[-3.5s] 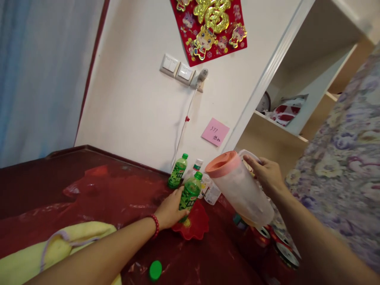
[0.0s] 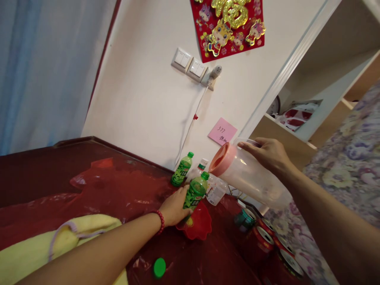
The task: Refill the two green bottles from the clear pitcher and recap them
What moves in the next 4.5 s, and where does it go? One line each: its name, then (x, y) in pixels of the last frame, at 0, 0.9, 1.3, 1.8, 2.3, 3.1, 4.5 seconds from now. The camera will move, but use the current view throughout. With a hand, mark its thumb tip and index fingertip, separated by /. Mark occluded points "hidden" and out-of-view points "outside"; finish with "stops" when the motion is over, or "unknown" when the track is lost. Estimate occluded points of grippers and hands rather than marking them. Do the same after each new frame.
clear plastic pitcher: (253, 178) (252, 177) (252, 177) (252, 176) (252, 176) (248, 174) (246, 174)
right hand: (237, 141)/(254, 153) (235, 142)/(252, 153) (234, 141)/(252, 153) (234, 142)/(252, 152) (234, 141)/(252, 152) (231, 142)/(251, 150) (229, 141)/(245, 148)

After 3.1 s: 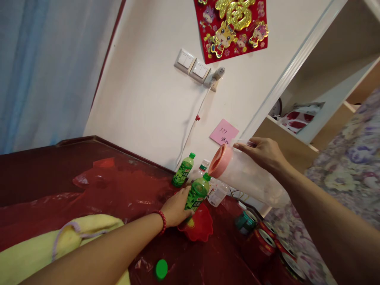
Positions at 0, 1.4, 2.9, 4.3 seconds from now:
clear plastic pitcher: (251, 176) (250, 175) (225, 201) (228, 204)
orange pitcher lid: (220, 161) (220, 159) (237, 179) (242, 186)
green bottle cap: (161, 269) (161, 269) hidden (199, 218)
left hand: (191, 213)/(193, 188) (191, 210)/(192, 186) (195, 201)/(193, 183) (194, 208)/(196, 187)
right hand: (233, 144)/(254, 152) (231, 143)/(248, 149) (244, 199)/(243, 202) (196, 221)/(194, 215)

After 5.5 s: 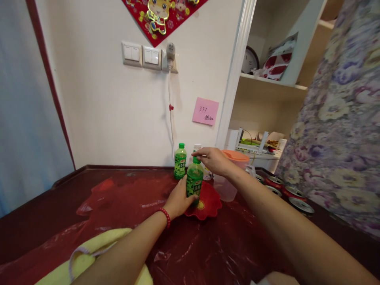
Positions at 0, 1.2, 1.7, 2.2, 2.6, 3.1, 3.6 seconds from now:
green plastic bottle: (194, 180) (190, 183) (164, 158) (167, 161) stops
green bottle cap: (197, 160) hidden (160, 136) (166, 144) (168, 148) stops
yellow cloth: (98, 255) (98, 255) (98, 255) (98, 255) (98, 255) outside outside
left hand: (196, 196)/(193, 175) (198, 194)/(194, 175) (175, 165)/(167, 157) (181, 170)/(173, 161) (147, 206)/(146, 189) outside/(115, 262) outside/(110, 254)
right hand: (196, 156)/(193, 155) (190, 154)/(195, 150) (242, 235)/(234, 228) (230, 244)/(225, 240) (245, 253)/(237, 248) unknown

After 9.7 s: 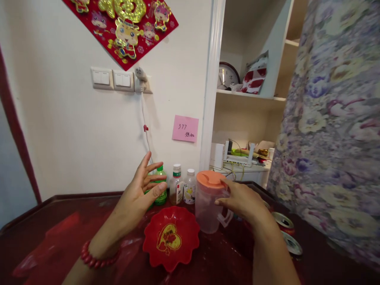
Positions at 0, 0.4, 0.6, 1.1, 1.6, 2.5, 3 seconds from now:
clear plastic pitcher: (209, 206) (214, 203) (209, 200) (175, 194) (171, 190) (182, 180) (169, 190)
orange pitcher lid: (211, 180) (218, 175) (213, 171) (171, 171) (195, 182) (216, 175) (199, 182)
left hand: (165, 178)/(147, 152) (173, 184)/(161, 161) (183, 198)/(166, 165) (188, 210)/(173, 166) (181, 204)/(177, 168) (137, 177)/(143, 163) (147, 177)/(152, 171)
right hand: (220, 201)/(221, 180) (231, 189)/(226, 176) (233, 187)/(226, 163) (211, 189)/(206, 164) (199, 181)/(193, 172) (220, 168)/(216, 167) (202, 177)/(197, 176)

